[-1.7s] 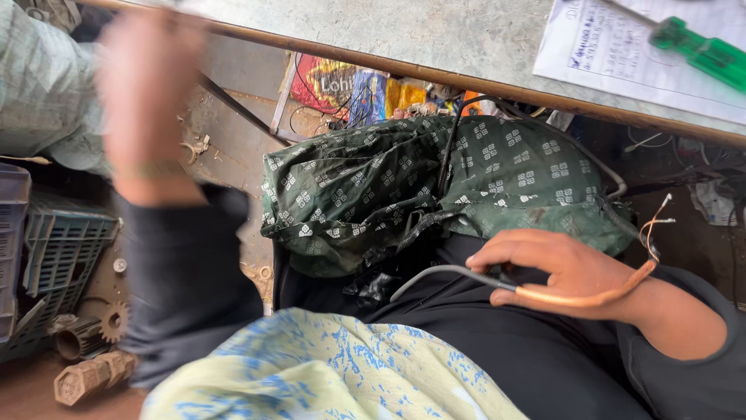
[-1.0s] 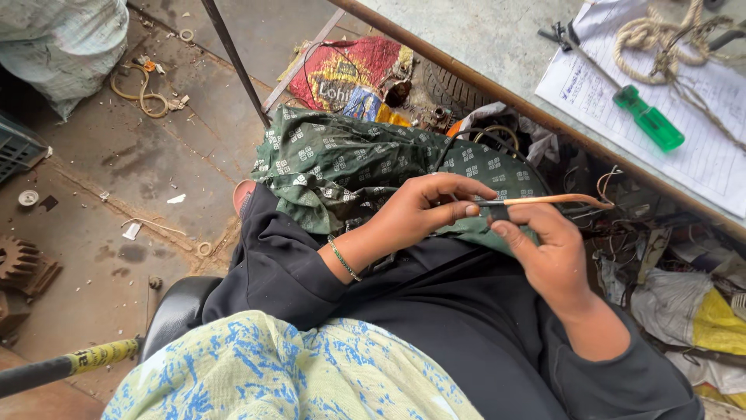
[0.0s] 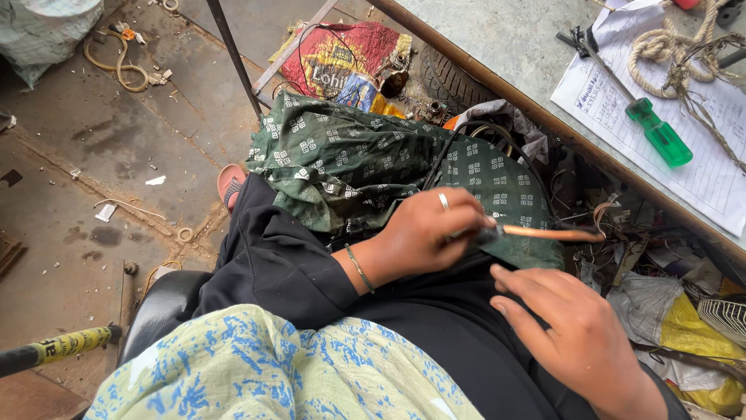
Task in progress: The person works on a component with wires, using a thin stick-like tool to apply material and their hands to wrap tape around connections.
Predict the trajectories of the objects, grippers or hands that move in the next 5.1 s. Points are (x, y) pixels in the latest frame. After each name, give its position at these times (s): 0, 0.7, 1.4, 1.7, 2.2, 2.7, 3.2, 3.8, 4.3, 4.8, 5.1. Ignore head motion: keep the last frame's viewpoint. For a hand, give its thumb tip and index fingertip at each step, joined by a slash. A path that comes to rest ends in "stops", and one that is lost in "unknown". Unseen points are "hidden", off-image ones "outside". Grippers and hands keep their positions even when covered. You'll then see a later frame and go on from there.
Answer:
grey cable with orange sleeve and exposed wires: (513, 230) (502, 259) (523, 247) (522, 231) (518, 238) (502, 239) (505, 249) (532, 232) (539, 229) (544, 230) (566, 224)
strip of black tape: (487, 231) (486, 233) (483, 226) (497, 232) (499, 254) (482, 228) (488, 232) (499, 233) (508, 254) (501, 278) (523, 270)
left hand: (479, 234)/(485, 226) (483, 215)/(478, 238) (464, 196)/(460, 167) (482, 238)/(509, 217) (486, 246)/(498, 232) (479, 217)/(479, 224) (486, 221)/(482, 237) (486, 239)/(489, 223) (494, 343)/(520, 272) (430, 385)/(488, 338) (443, 377)/(489, 324)
right hand: (500, 306)/(501, 272) (487, 258)/(485, 245) (503, 252)/(506, 246) (506, 247)/(513, 244) (499, 278)/(492, 271) (506, 252)/(506, 225) (493, 256)/(492, 239) (524, 234)/(524, 225) (522, 232)/(524, 224) (528, 231)/(524, 220) (551, 222)/(547, 214)

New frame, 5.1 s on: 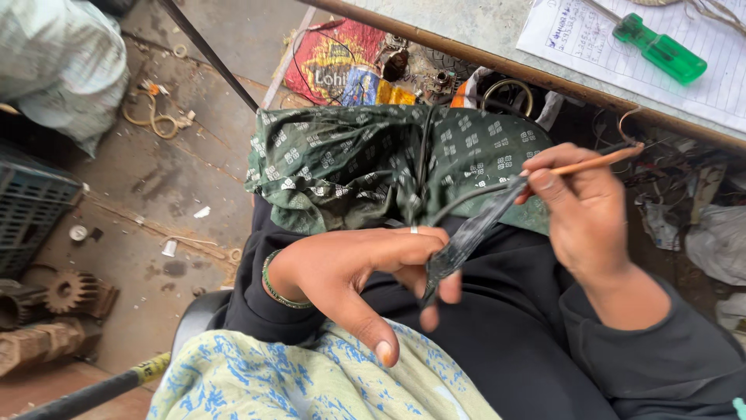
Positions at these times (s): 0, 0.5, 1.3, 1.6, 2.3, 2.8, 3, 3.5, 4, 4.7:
grey cable with orange sleeve and exposed wires: (554, 171) (545, 176) (539, 176) (525, 178) (522, 180) (522, 181) (520, 176) (517, 169) (513, 188) (520, 187)
strip of black tape: (469, 239) (498, 216) (498, 194) (482, 190) (473, 305) (484, 193) (481, 191) (489, 183) (489, 198) (498, 187)
left hand: (388, 369)/(450, 303) (427, 264)/(418, 247) (413, 257)/(411, 215) (447, 282)/(460, 258) (369, 206)/(386, 177) (448, 200)/(458, 162) (465, 206)/(473, 189) (463, 183)/(472, 166) (457, 201)/(470, 182) (491, 177)/(497, 178)
right hand: (537, 173)/(530, 165) (530, 178)/(525, 169) (527, 178)/(524, 172) (509, 181)/(505, 174) (508, 185)/(501, 178) (506, 188)/(499, 178) (509, 183)/(505, 154) (499, 198)/(489, 198) (502, 211)/(488, 211) (513, 205)/(507, 169)

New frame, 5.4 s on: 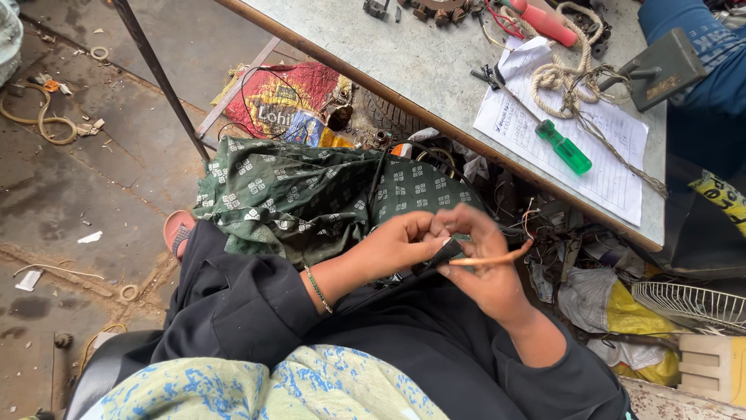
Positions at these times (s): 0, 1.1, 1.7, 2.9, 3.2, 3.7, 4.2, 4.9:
grey cable with orange sleeve and exposed wires: (466, 261) (462, 257) (455, 214) (446, 253) (450, 256) (457, 239) (448, 243) (434, 231)
strip of black tape: (443, 253) (426, 235) (423, 233) (429, 246) (432, 251) (442, 257) (427, 274) (409, 241)
left hand: (444, 242)/(448, 241) (448, 250)/(439, 261) (425, 211)/(422, 225) (431, 242)/(432, 248) (425, 246)/(422, 243) (425, 245)/(438, 231) (423, 249)/(424, 240) (412, 225)/(412, 231)
right hand: (442, 270)/(456, 214) (438, 227)/(451, 163) (377, 284)/(401, 261) (438, 270)/(443, 230) (443, 259)/(435, 243) (450, 269)/(442, 268) (442, 294)/(435, 267) (405, 280)/(420, 230)

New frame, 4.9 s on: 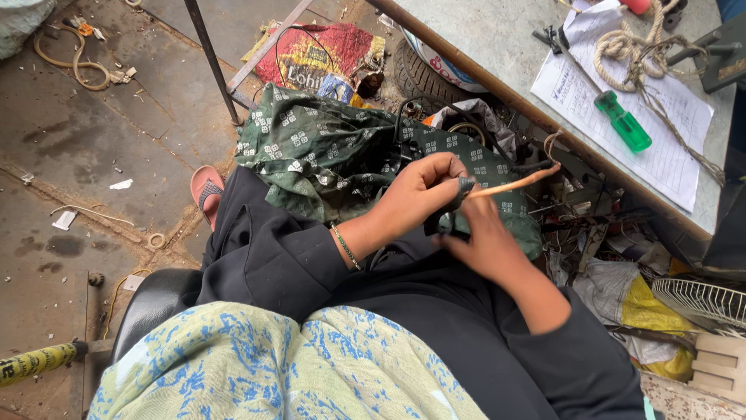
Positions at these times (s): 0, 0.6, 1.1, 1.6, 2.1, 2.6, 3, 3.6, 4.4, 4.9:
grey cable with orange sleeve and exposed wires: (483, 192) (475, 196) (481, 189) (502, 221) (511, 193) (513, 207) (486, 176) (483, 184) (496, 234) (495, 224)
strip of black tape: (449, 204) (458, 189) (451, 264) (476, 218) (492, 212) (509, 235) (476, 232) (558, 270) (482, 230) (510, 220)
left hand: (460, 185)/(459, 191) (457, 169)/(456, 186) (462, 174)/(460, 189) (476, 206)/(463, 173) (474, 201)/(478, 186) (480, 211)/(491, 201) (453, 176)/(454, 169) (452, 176)/(451, 181) (467, 220)/(461, 219) (469, 212)/(464, 208)
right hand: (437, 244)/(456, 195) (404, 173)/(420, 141) (494, 313)/(477, 288) (522, 218)/(525, 190) (496, 222)/(484, 214) (525, 242)/(509, 241) (496, 282)/(483, 239) (556, 264)/(558, 222) (525, 303)/(515, 277) (526, 228)/(506, 213)

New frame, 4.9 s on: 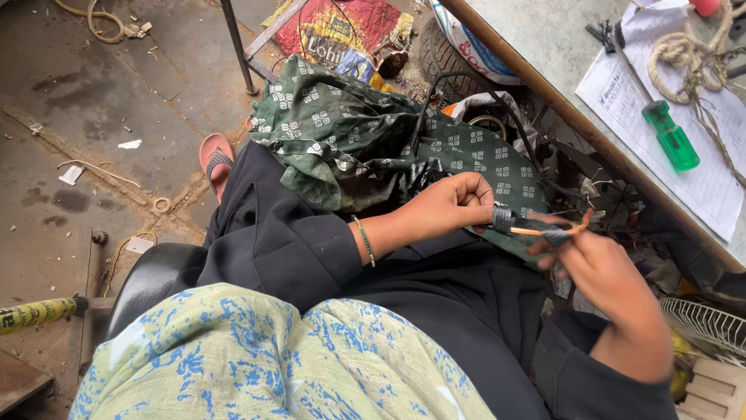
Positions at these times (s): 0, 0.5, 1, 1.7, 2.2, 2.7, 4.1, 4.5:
grey cable with orange sleeve and exposed wires: (519, 231) (509, 237) (518, 225) (532, 228) (514, 218) (504, 258) (515, 198) (511, 208)
strip of black tape: (534, 228) (493, 225) (483, 212) (504, 246) (497, 247) (476, 254) (519, 307) (434, 171)
left hand: (492, 215)/(487, 211) (491, 222)/(485, 215) (485, 211)/(487, 195) (498, 236)/(505, 216) (488, 217)/(490, 204) (489, 239)/(466, 250) (490, 188)/(504, 186) (495, 215)/(508, 190)
right hand: (550, 239)/(529, 219) (504, 283)/(513, 213) (502, 229)/(492, 219) (509, 263)/(485, 231) (504, 275)/(499, 253) (502, 262)/(493, 247) (670, 293)/(609, 215) (528, 238)/(532, 200)

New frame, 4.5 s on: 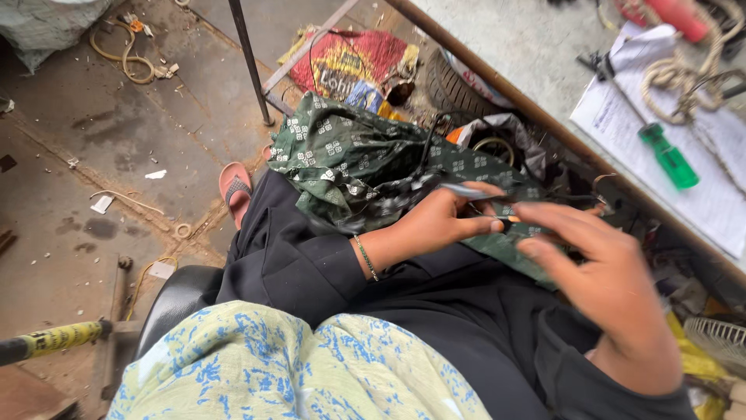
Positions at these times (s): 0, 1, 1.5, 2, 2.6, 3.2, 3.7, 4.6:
grey cable with orange sleeve and exposed wires: (513, 218) (527, 228) (431, 114) (425, 106) (512, 168) (560, 192) stops
strip of black tape: (437, 187) (504, 241) (555, 231) (554, 253) (488, 244) (499, 176) hidden hidden
left hand: (498, 226)/(509, 201) (496, 230)/(497, 218) (413, 127)/(410, 126) (412, 129)/(412, 107) (471, 199)/(487, 183) (500, 202)/(514, 131) (417, 173)/(469, 119) (405, 184)/(473, 116)
right hand: (528, 247)/(530, 211) (509, 251)/(488, 244) (628, 341)/(617, 296) unknown

